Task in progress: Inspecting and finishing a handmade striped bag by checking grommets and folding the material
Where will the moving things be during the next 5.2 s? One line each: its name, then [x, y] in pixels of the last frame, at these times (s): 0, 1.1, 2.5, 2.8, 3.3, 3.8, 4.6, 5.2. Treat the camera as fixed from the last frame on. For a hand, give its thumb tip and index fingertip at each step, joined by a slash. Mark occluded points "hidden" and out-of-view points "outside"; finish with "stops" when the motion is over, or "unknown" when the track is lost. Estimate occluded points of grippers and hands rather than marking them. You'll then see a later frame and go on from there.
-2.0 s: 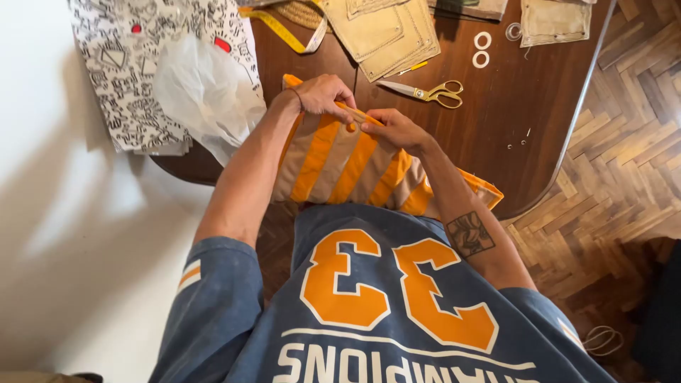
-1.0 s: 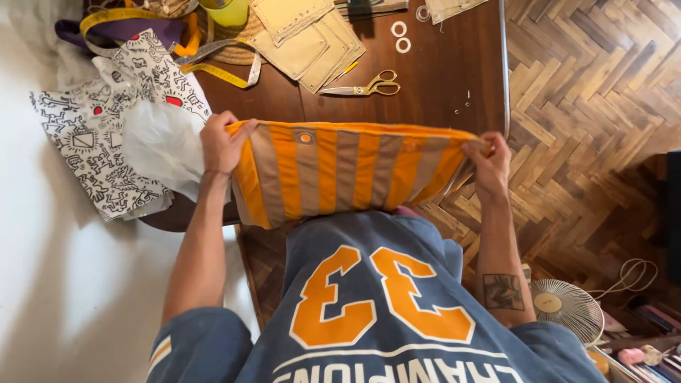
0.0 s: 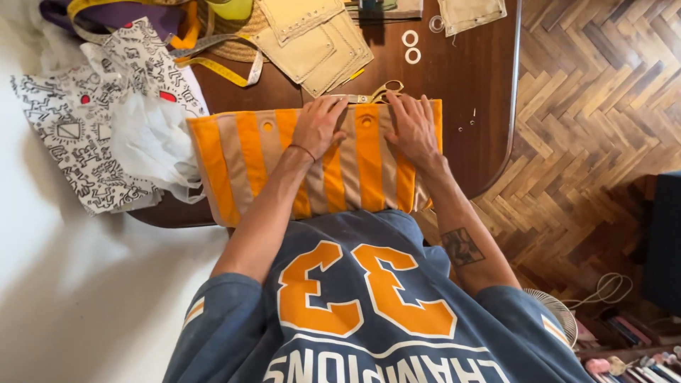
white grommet ring: [413, 55] [413, 55] [413, 64] [419, 65] [372, 157] stops
left hand: [344, 136]/[347, 100] [368, 184]/[372, 169] [372, 189]/[370, 163] [371, 190]/[370, 164] [373, 190]/[372, 166] [373, 189]/[368, 170] [368, 188]/[371, 167] [363, 188]/[371, 163]
right hand: [389, 136]/[389, 93] [387, 173]/[381, 168] [404, 69]/[419, 58] [412, 68]/[420, 60] [366, 166]/[371, 148] [368, 169]/[369, 154] [377, 164]/[379, 158] [380, 161]/[378, 154]

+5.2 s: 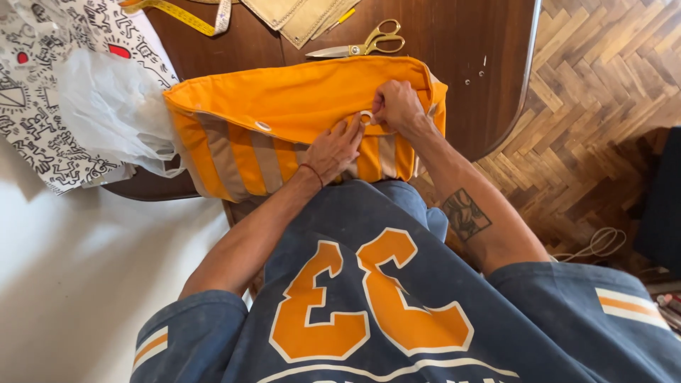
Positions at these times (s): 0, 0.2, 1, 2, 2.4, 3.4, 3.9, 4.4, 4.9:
orange and tan striped bag: [306, 126] [308, 125] [308, 117] [315, 115] [317, 120] [325, 118] [328, 119] [337, 119] [338, 123]
left hand: [356, 151]/[365, 123] [355, 156]/[366, 124] [357, 116]/[352, 116] [359, 115]/[357, 104] [358, 108]/[353, 107] [360, 104]/[355, 109] [363, 95]/[360, 104] [358, 110]/[362, 103] [363, 110]/[360, 107]
right hand: [375, 120]/[373, 112] [376, 126]/[375, 113] [379, 111]/[379, 104] [369, 114]/[377, 86] [369, 116]/[373, 106] [366, 116]/[373, 117] [365, 116]/[369, 116] [367, 114]/[365, 118] [364, 117]/[367, 112]

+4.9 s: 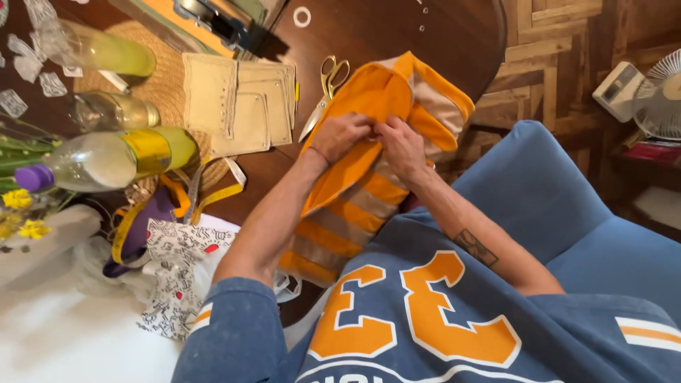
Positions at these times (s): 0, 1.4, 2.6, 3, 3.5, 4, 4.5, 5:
orange and tan striped bag: [365, 162] [362, 160] [362, 167] [361, 161] [361, 161] [363, 162] [354, 174] [353, 171]
left hand: [372, 136]/[367, 136] [370, 130]/[374, 128] [352, 164]/[367, 145] [360, 164]/[367, 142] [363, 161]/[368, 141] [372, 161]/[372, 144] [372, 143]/[371, 130] [375, 136]/[370, 137]
right hand: [378, 137]/[377, 132] [374, 139]/[379, 129] [397, 152]/[374, 141] [387, 168]/[375, 139] [413, 152]/[380, 140] [401, 161]/[375, 145] [413, 150]/[383, 139] [394, 148]/[391, 142]

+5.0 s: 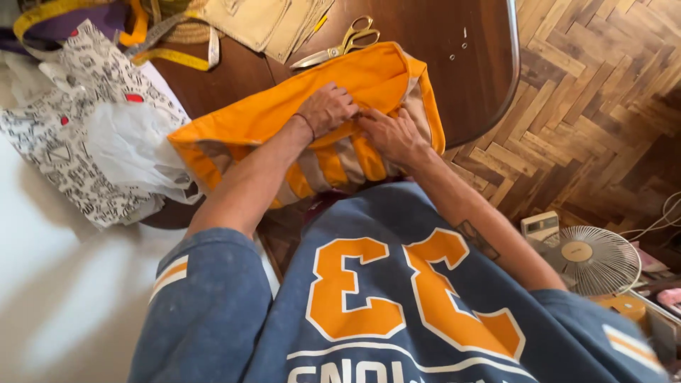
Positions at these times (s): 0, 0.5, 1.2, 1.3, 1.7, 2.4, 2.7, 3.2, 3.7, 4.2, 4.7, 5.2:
orange and tan striped bag: [314, 128] [317, 124] [310, 130] [311, 132] [309, 132] [308, 136] [307, 133] [318, 124] [322, 123] [324, 123] [324, 127] [329, 120]
gold-handled scissors: [338, 49] [338, 49] [338, 49] [338, 49] [338, 49] [337, 55] [359, 25] [373, 145] [368, 134] [364, 131] [366, 128] [362, 126]
left hand: [353, 114]/[349, 113] [349, 107]/[345, 111] [352, 115]/[351, 113] [353, 111]/[350, 113] [350, 125]/[344, 126] [348, 119]/[348, 122] [349, 120]/[348, 120] [352, 115]/[348, 119] [350, 114]/[347, 117] [350, 114]/[347, 118] [351, 112]/[349, 115] [352, 113]/[350, 113]
right hand: [361, 133]/[362, 127] [356, 116]/[360, 115] [351, 118]/[358, 104] [354, 120]/[362, 111] [356, 119]/[359, 114] [349, 37]/[355, 40] [373, 49]/[362, 36] [376, 157]/[375, 131] [365, 157]/[365, 121] [369, 165]/[367, 125] [370, 163]/[366, 125] [363, 154]/[368, 127]

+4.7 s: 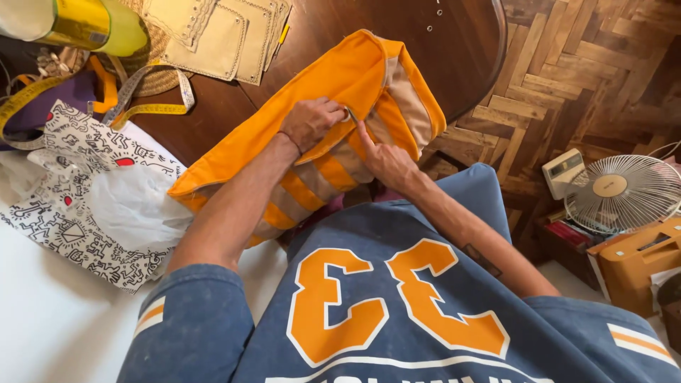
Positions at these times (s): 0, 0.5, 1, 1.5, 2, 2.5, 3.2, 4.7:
orange and tan striped bag: [317, 138] [320, 130] [319, 133] [317, 136] [316, 134] [309, 141] [301, 153] [300, 149]
gold-handled scissors: [359, 128] [354, 126] [346, 135] [347, 136] [350, 132] [365, 120] [356, 118] [355, 122]
right hand: [372, 161]/[359, 124] [363, 153]/[361, 124] [340, 156]/[348, 120] [343, 155]/[349, 119] [348, 153]/[350, 122] [374, 155]/[366, 110] [378, 147]/[359, 110] [359, 152]/[362, 117]

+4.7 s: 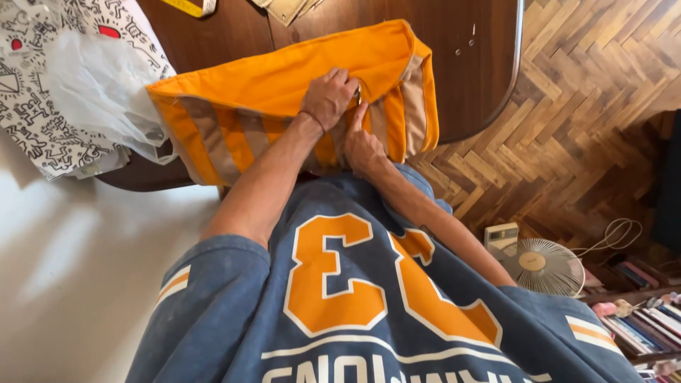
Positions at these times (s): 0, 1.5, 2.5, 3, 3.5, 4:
orange and tan striped bag: [298, 106] [298, 112] [300, 117] stops
gold-handled scissors: [360, 106] [369, 66] [334, 40] [341, 34] [343, 30] [345, 31]
left hand: [351, 90]/[351, 86] [356, 96]/[354, 93] [356, 88]/[353, 78] [357, 87]/[353, 75] [358, 90]/[353, 79] [367, 89]/[352, 83]
right hand: [351, 136]/[367, 104] [364, 92]/[368, 61] [363, 80]/[348, 46] [362, 79]/[355, 49] [361, 77]/[356, 50] [361, 74]/[360, 45]

